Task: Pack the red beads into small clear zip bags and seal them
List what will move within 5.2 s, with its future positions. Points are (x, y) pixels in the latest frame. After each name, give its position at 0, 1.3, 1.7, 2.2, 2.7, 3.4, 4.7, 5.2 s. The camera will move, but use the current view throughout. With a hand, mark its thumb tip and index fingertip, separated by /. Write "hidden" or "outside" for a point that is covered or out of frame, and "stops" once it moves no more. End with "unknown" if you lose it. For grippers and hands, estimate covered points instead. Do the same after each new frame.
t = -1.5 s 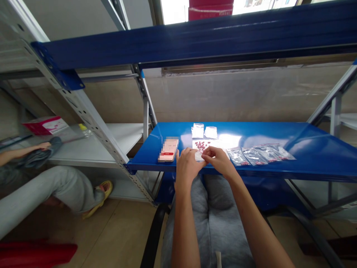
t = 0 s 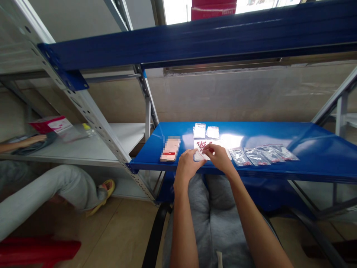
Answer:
right hand: (204, 151)/(203, 153) (204, 149)/(203, 152) (213, 150)/(211, 150) (216, 156)/(213, 152) (211, 153)/(210, 152) (205, 153)/(202, 153) (216, 148)/(214, 149) (212, 146)/(211, 148)

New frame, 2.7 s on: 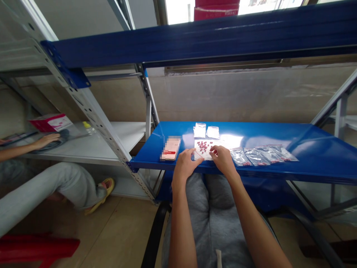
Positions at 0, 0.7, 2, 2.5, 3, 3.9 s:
small clear zip bag: (197, 156) (198, 157) (197, 156) (198, 157) (197, 165) (195, 163)
right hand: (211, 153)/(210, 152) (205, 152)/(202, 153) (216, 148)/(214, 149) (212, 146)/(212, 147) (207, 148)/(205, 152) (216, 147)/(216, 148)

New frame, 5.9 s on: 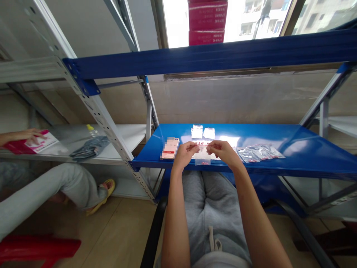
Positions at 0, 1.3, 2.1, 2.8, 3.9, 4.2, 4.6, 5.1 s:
small clear zip bag: (202, 156) (208, 155) (218, 150) (286, 140) (287, 151) (284, 152) (284, 152) (278, 153)
left hand: (200, 147)/(199, 147) (206, 146)/(206, 147) (214, 144)/(214, 142) (278, 141)/(278, 135) (271, 159)/(269, 158) (269, 159)/(268, 156) (268, 159)/(268, 156) (257, 155)/(259, 150)
right hand: (207, 148)/(207, 150) (206, 147)/(207, 151) (221, 153)/(219, 146) (287, 144)/(289, 136) (283, 160)/(278, 156) (284, 160)/(278, 154) (281, 160)/(276, 155) (279, 155)/(275, 149)

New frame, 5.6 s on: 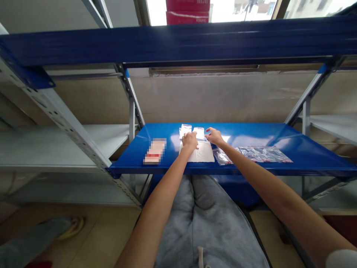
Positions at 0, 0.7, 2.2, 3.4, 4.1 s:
small clear zip bag: (199, 133) (205, 126) (191, 152) (176, 153) (183, 154)
left hand: (193, 138)/(197, 134) (199, 131)/(204, 128) (200, 154)/(192, 143) (180, 156)/(174, 146) (190, 156)/(185, 145)
right hand: (206, 135)/(205, 132) (210, 125)/(211, 125) (191, 148)/(193, 153) (199, 148)/(198, 148) (187, 149)/(189, 153)

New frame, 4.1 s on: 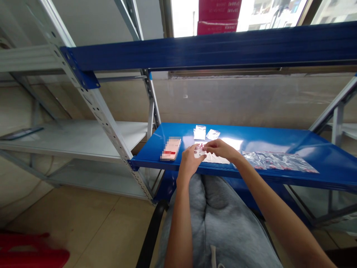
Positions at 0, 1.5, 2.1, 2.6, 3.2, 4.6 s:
right hand: (203, 149)/(205, 153) (212, 145)/(210, 145) (208, 145)/(206, 146) (213, 141)/(211, 142) (212, 143)/(212, 144) (201, 145)/(203, 149)

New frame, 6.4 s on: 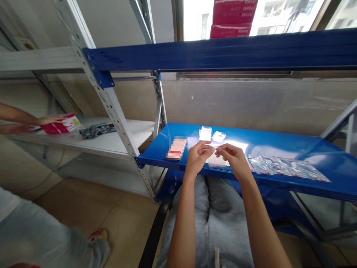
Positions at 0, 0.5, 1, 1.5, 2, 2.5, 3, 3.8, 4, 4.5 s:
small clear zip bag: (215, 159) (216, 161) (223, 159) (233, 145) (237, 142) (237, 148) (237, 148) hidden hidden hidden
small clear zip bag: (219, 136) (219, 136) (219, 136) (219, 136) (219, 136) (221, 136) (225, 138) (224, 146) (223, 149) (220, 153)
left hand: (214, 149)/(212, 143) (215, 151)/(210, 144) (219, 159)/(217, 153) (227, 148)/(227, 144) (232, 146)/(230, 139) (220, 139)/(219, 138) (220, 138)/(220, 138) (218, 148)/(218, 141) (216, 150)/(219, 143) (225, 159)/(218, 143)
right hand: (217, 149)/(216, 151) (214, 151)/(215, 154) (224, 147)/(224, 150) (234, 147)/(235, 143) (240, 148)/(241, 147) (230, 138)/(229, 137) (224, 137)/(226, 136) (225, 146)/(227, 141) (225, 147)/(228, 145) (219, 152)/(221, 154)

